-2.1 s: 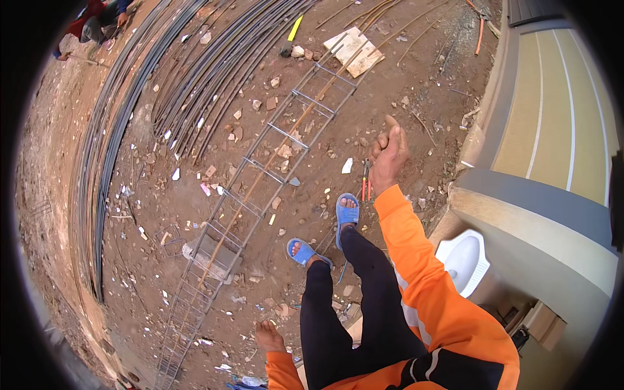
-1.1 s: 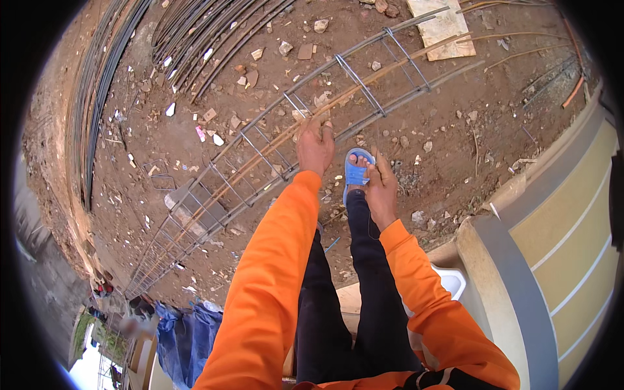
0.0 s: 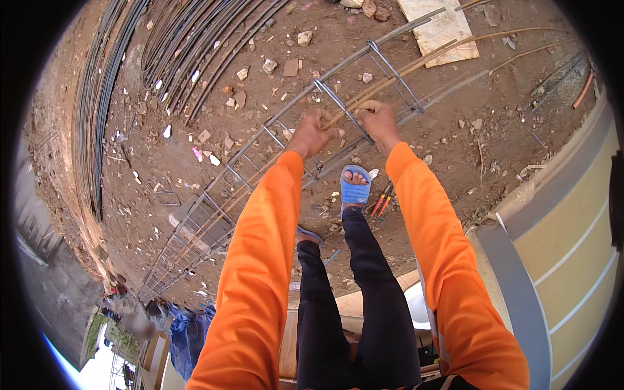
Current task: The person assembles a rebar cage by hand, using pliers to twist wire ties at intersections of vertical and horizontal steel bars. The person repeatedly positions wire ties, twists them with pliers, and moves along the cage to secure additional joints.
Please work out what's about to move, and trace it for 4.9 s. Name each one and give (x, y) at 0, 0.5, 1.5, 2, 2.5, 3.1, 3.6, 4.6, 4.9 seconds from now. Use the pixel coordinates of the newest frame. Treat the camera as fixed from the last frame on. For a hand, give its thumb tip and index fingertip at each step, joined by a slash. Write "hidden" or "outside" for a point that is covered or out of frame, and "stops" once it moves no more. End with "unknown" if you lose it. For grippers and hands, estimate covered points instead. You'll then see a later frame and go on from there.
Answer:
pliers with orange and yellow handles: (383, 199) (383, 199) (383, 199) (383, 199) (383, 199) (393, 199) (431, 201) (388, 145) (383, 152)
thin tie wire: (353, 111) (348, 111) (357, 134) (358, 112) (350, 116) (343, 119) (357, 133) (363, 131) (357, 132)
left hand: (341, 127)/(331, 126) (338, 112)/(341, 115) (350, 135)/(357, 118) (362, 126)/(345, 110) (365, 117)/(344, 126) (350, 128)/(346, 127) (361, 138)/(362, 127) (364, 145)/(366, 132) (359, 137)/(360, 129)
right hand: (356, 113)/(353, 112) (352, 107)/(353, 113) (360, 141)/(363, 143) (360, 101)/(361, 106) (430, 175)/(430, 169) (384, 209)/(393, 206) (436, 218)/(440, 216) (397, 170)/(410, 174) (389, 167)/(391, 174)

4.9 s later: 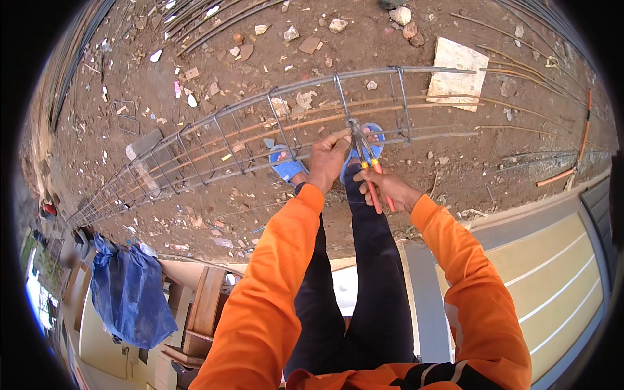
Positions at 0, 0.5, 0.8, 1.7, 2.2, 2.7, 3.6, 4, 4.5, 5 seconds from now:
pliers with orange and yellow handles: (369, 164) (397, 171) (397, 160) (377, 117) (383, 102) hidden hidden hidden hidden (353, 123)
thin tie wire: (348, 132) (326, 95) (359, 140) (360, 120) (367, 105) (345, 82) (338, 82) (338, 80) (345, 79) (332, 83)
left hand: (349, 138)/(351, 131) (335, 107)/(328, 102) (355, 136)/(351, 139) (364, 105)/(368, 104) (364, 89)/(357, 94) (329, 48)/(342, 62) (325, 76)/(323, 82) (328, 73)/(327, 77) (339, 75)/(337, 74) (344, 91)/(337, 76)
right hand: (363, 173)/(361, 178) (386, 167)/(389, 165) (396, 144)/(400, 140) (356, 134)/(363, 115) (364, 114)/(363, 106) (347, 93)/(345, 87) (347, 86)/(346, 88) (343, 86)/(340, 86) (353, 92)/(351, 91) (341, 81)/(344, 75)

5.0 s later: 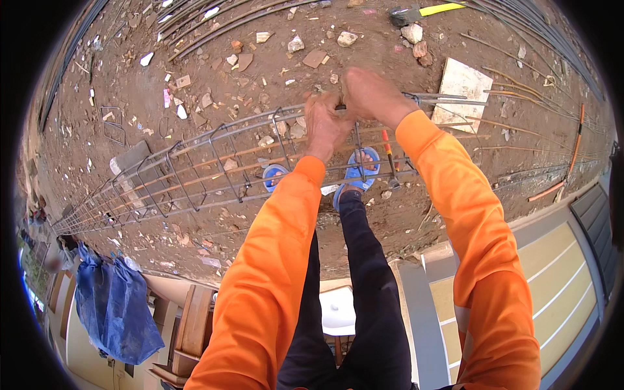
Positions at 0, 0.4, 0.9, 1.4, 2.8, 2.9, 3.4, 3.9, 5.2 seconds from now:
pliers with orange and yellow handles: (389, 156) (389, 156) (389, 156) (404, 171) (414, 123) (408, 126) (407, 139) (404, 130) (401, 136)
thin tie wire: (341, 103) (345, 91) (355, 98) (362, 92) (366, 108) (379, 122) (378, 128) (307, 124) (296, 220)
left hand: (354, 113)/(347, 95) (359, 101)/(336, 86) (356, 94)/(352, 99) (372, 93)/(361, 103) (375, 119)/(372, 111) (397, 117)/(398, 121) (414, 120)/(410, 142) (316, 118)/(322, 121) (298, 207)/(299, 212)
right hand: (353, 102)/(355, 96) (346, 86)/(347, 84) (375, 116)/(367, 94) (408, 196)/(414, 178) (421, 133)/(428, 132) (417, 141)/(428, 142) (406, 159)/(423, 164) (395, 149)/(412, 143) (308, 235)/(310, 215)

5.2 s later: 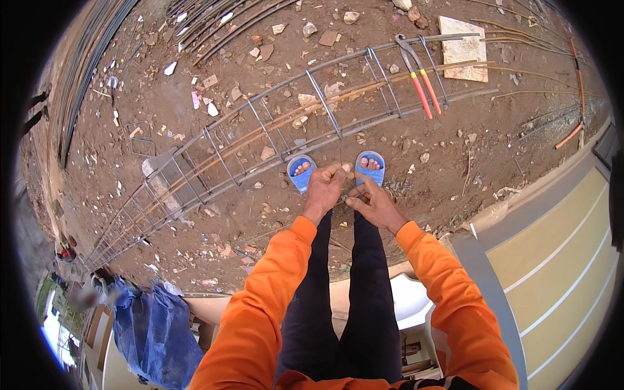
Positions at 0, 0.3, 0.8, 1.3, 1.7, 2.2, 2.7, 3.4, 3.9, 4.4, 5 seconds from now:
pliers with orange and yellow handles: (418, 75) (418, 75) (418, 75) (418, 75) (418, 75) (418, 75) (418, 75) (418, 75) (417, 74) (414, 111) (366, 140)
thin tie wire: (343, 180) (361, 137) (332, 103) (330, 109) (330, 108) (323, 107) (326, 111) (326, 97) (393, 187) (431, 227) (415, 230)
left hand: (343, 163)/(344, 172) (324, 104)/(316, 99) (320, 89)/(327, 97) (323, 123)/(313, 117) (322, 109)/(319, 113) (315, 101)/(316, 103) (314, 102)/(316, 104) (331, 113)/(318, 101) (334, 112)/(318, 108) (331, 130)/(337, 126) (337, 129)/(341, 127)
right hand: (358, 194)/(356, 175) (364, 147)/(363, 136) (338, 114)/(332, 107) (338, 111)/(334, 104) (335, 107)/(333, 106) (331, 110)/(329, 109) (335, 117)/(333, 118) (338, 87)/(344, 85) (410, 105)/(423, 87) (417, 134)/(420, 132) (373, 158)/(372, 160)

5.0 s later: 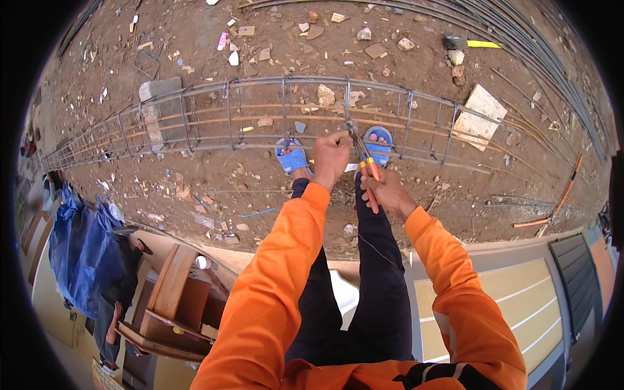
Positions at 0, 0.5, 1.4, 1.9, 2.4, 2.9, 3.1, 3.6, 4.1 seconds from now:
pliers with orange and yellow handles: (367, 163) (364, 166) (376, 166) (396, 129) stops
thin tie wire: (372, 248) (367, 246) (310, 197) (336, 132) (327, 110) (357, 137) (334, 132) (359, 138) (334, 107)
left hand: (346, 139)/(348, 138) (360, 141)/(348, 142) (337, 129)/(333, 128) (340, 133)/(335, 130) (329, 114)/(326, 110) (351, 130)/(353, 137) (332, 125)/(330, 129) (351, 131)/(354, 135) (334, 111)/(327, 110)
right hand: (364, 178)/(363, 179) (358, 181)/(360, 188) (373, 178)/(372, 180) (385, 145)/(406, 139) (382, 149)/(408, 134) stops

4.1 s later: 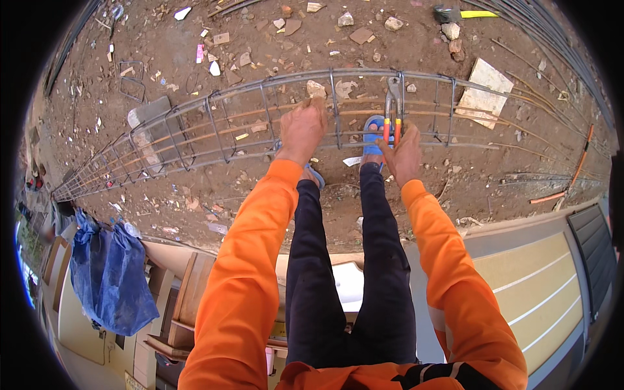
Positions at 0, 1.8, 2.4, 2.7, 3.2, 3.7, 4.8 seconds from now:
pliers with orange and yellow handles: (393, 119) (343, 176) (334, 168) (369, 162) (396, 122) (397, 110) (397, 110)
thin tie wire: (323, 105) (336, 143) (333, 136) (317, 108) (350, 154) (341, 127) (368, 114)
left hand: (324, 110)/(317, 109) (335, 148)/(333, 141) (330, 138)/(328, 134) (322, 110)/(313, 106) (354, 155)/(350, 154) (339, 103)/(338, 110) (336, 59)/(322, 66)
right hand: (381, 142)/(407, 123) (334, 185)/(331, 187) (321, 182)/(316, 186) (358, 179)/(365, 173) (390, 141)/(410, 127) (344, 148)/(343, 142) (372, 119)/(366, 113)

